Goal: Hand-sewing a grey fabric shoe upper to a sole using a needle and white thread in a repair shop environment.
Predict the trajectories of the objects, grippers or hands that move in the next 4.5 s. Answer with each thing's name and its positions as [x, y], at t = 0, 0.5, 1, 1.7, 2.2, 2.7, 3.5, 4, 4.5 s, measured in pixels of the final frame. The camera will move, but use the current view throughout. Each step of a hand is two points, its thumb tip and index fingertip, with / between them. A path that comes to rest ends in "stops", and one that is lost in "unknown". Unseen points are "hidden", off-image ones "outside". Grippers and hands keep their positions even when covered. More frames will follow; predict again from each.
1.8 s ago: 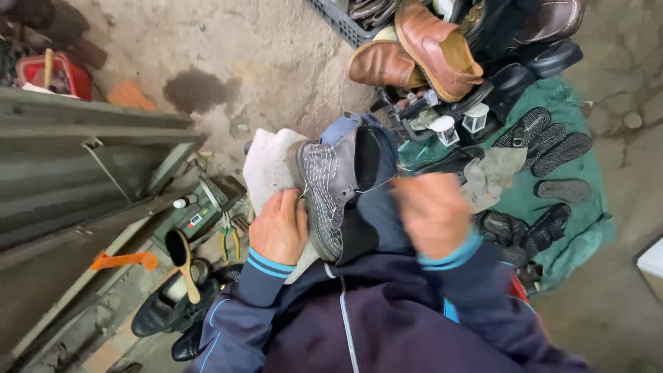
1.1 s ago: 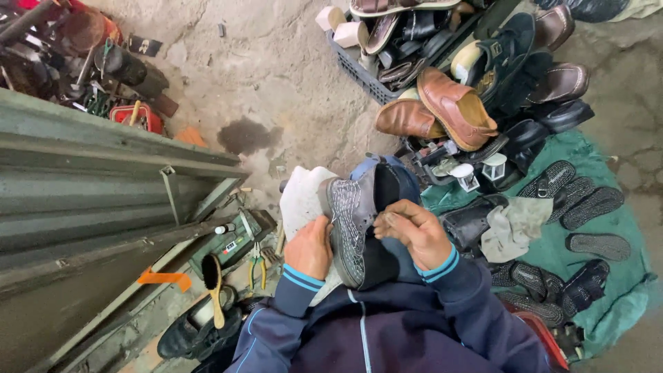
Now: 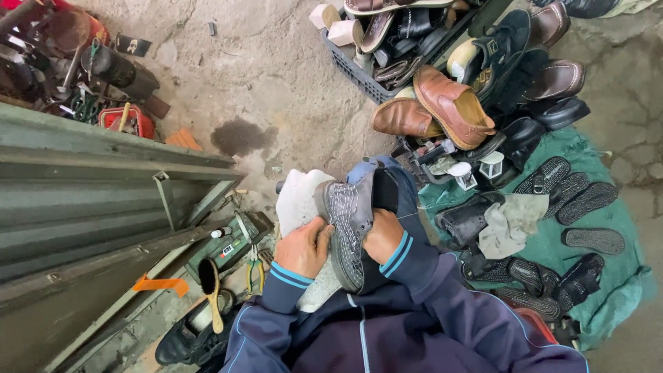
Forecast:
white sewing thread: hidden hidden [316, 233] [323, 232] [321, 239] [314, 244] [329, 229] [320, 239] [316, 239]
wooden-handled stitching awl: hidden hidden hidden [297, 251] [297, 257] [271, 286] [311, 252] [295, 269] [251, 273]
left hand: [330, 228]/[320, 239] [331, 229]/[320, 240] [328, 236]/[305, 252] [308, 252]/[302, 253] [305, 249]/[304, 268] [279, 281]/[286, 276] [325, 245]/[326, 242] [309, 262]/[309, 275] [267, 259]/[273, 265]
right hand: [354, 219]/[357, 219] [363, 228]/[367, 235] [355, 221]/[358, 227] [334, 243]/[354, 232] [333, 226]/[353, 228] [348, 241]/[356, 226] [336, 227]/[357, 227] [326, 224]/[353, 225] [386, 242]/[391, 237]

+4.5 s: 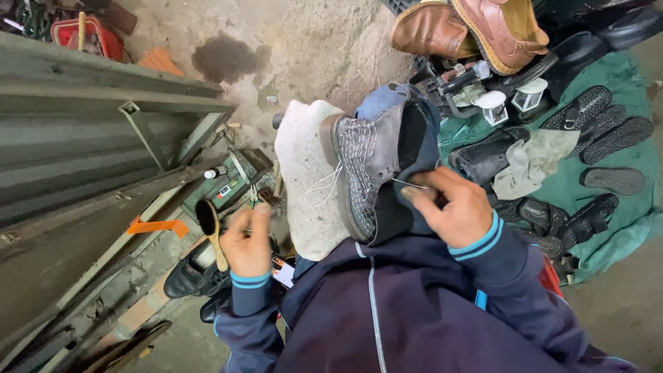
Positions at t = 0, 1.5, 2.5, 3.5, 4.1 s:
white sewing thread: [323, 186] [330, 184] [454, 189] [408, 188] [329, 181]
wooden-handled stitching awl: [250, 223] [309, 212] [303, 205] [303, 209] [316, 205]
left hand: [267, 208]/[274, 214] [327, 205]/[327, 203] [320, 190]/[313, 164] [321, 196]/[312, 184] [320, 212]/[330, 191]
right hand: [405, 191]/[412, 185] [397, 181]/[397, 181] [522, 189]/[512, 206] [438, 197]/[440, 171] [349, 179]/[368, 178]

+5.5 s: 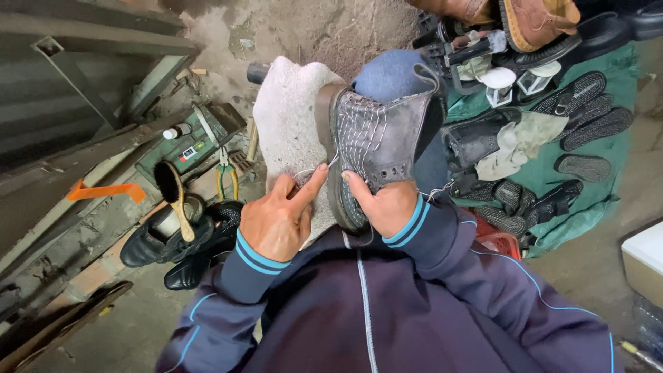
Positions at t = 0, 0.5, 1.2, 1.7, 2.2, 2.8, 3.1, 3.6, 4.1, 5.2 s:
grey boot with white stitching: [375, 145] [375, 146] [378, 151] [365, 155] [377, 161] [372, 160] [373, 161] [373, 161] [376, 152] [376, 152]
white sewing thread: [323, 165] [323, 165] [420, 191] [405, 183] [394, 176] [386, 187] [415, 183] [309, 175] stops
wooden-handled stitching awl: hidden hidden hidden hidden hidden [312, 185] [294, 180] [297, 189] [299, 199] [298, 207]
left hand: [301, 196]/[330, 168] [318, 182]/[344, 156] [317, 182]/[320, 174] [327, 177]/[321, 175] [333, 173]/[298, 195] [330, 182]/[320, 160] [305, 172]/[309, 169] [259, 175]/[266, 153] [316, 192]/[308, 162] [302, 217]/[306, 191]
right hand: [335, 159]/[358, 139] [342, 160]/[360, 129] [456, 158]/[463, 158] [376, 172]/[390, 182] [398, 206]/[409, 195] [392, 202]/[397, 175] [447, 187]/[458, 180] [399, 187]/[396, 174] [392, 173]/[399, 186] [355, 200]/[390, 209]

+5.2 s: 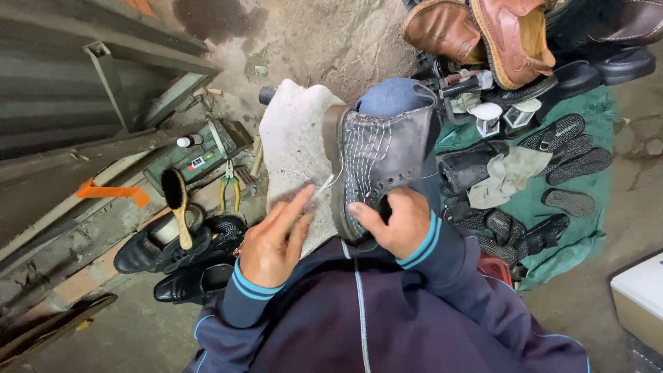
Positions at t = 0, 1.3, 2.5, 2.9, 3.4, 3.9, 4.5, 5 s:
wooden-handled stitching awl: [304, 205] hidden hidden hidden hidden hidden hidden [313, 195]
left hand: [307, 215]/[313, 190] [303, 202]/[328, 180] [307, 200]/[332, 176] [307, 201]/[332, 179] [307, 200]/[330, 180] [316, 193]/[339, 170] [310, 195]/[331, 178] [315, 189]/[329, 172]
right hand: [356, 204]/[387, 215] [354, 184]/[378, 205] [347, 175]/[364, 169] [351, 178]/[366, 173] [354, 177]/[369, 177] [355, 176]/[370, 181] [357, 181]/[373, 190] [357, 182]/[374, 196]

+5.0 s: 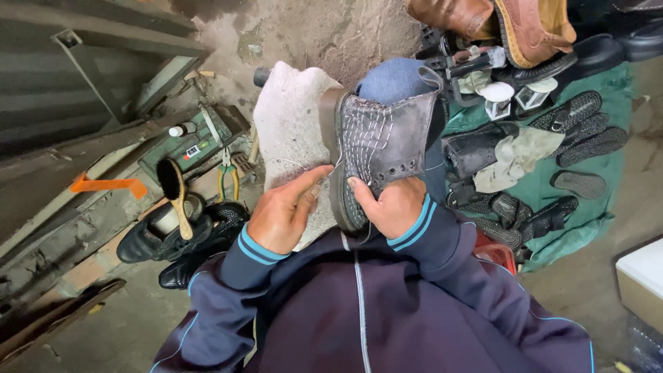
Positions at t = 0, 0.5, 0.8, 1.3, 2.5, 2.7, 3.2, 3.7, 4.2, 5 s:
grey boot with white stitching: [375, 149] [376, 151] [376, 152] [379, 153] [398, 154] [387, 155] [379, 151] stops
white sewing thread: [302, 165] [302, 165] [302, 165] [302, 165] [342, 169] [335, 151] [326, 145] stops
wooden-handled stitching awl: [312, 193] [313, 191] [304, 218] [307, 222] [316, 185] [299, 161] [322, 192] [324, 181] hidden hidden
left hand: [314, 187]/[329, 168] [311, 198]/[327, 175] [310, 197]/[325, 179] [312, 204]/[328, 187] [335, 181]/[334, 180] [324, 151]/[316, 158] [312, 210]/[328, 192] [314, 202]/[333, 180] [321, 193]/[339, 169] [319, 192]/[339, 166]
right hand: [359, 177]/[376, 191] [361, 179]/[379, 197] [363, 179]/[380, 199] [367, 181]/[377, 186] [371, 180]/[379, 174] [367, 179]/[376, 170] [355, 177]/[371, 161] [355, 178]/[371, 166] [353, 174]/[379, 199] [356, 175]/[381, 201]

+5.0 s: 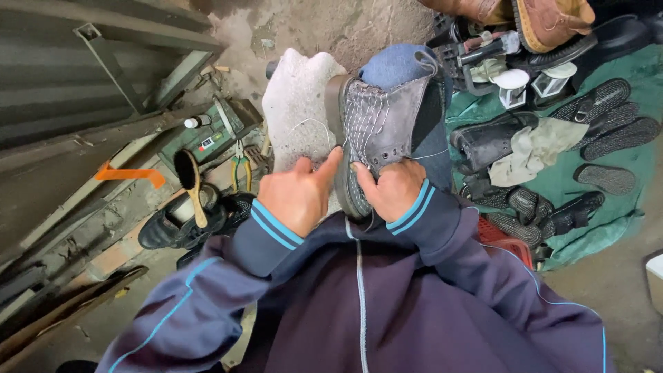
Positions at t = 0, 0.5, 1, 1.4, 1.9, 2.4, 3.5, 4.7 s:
grey boot with white stitching: [378, 135] [379, 134] [379, 134] [375, 139] [379, 141] [375, 139] [363, 145] [363, 139]
white sewing thread: [323, 126] [323, 126] [323, 126] [323, 126] [323, 126] [323, 126] [411, 187] [306, 128]
left hand: [321, 178]/[340, 151] [324, 178]/[342, 152] [323, 177]/[343, 149] [305, 171]/[328, 155] [310, 171]/[336, 155] [327, 164]/[331, 155] [320, 165]/[325, 158] [339, 157]/[323, 161]
right hand: [359, 162]/[384, 188] [358, 159]/[382, 183] [357, 156]/[383, 184] [361, 163]/[386, 200] [358, 164]/[372, 188] [356, 179]/[375, 179] [420, 191]/[410, 195] [377, 159]/[386, 161]

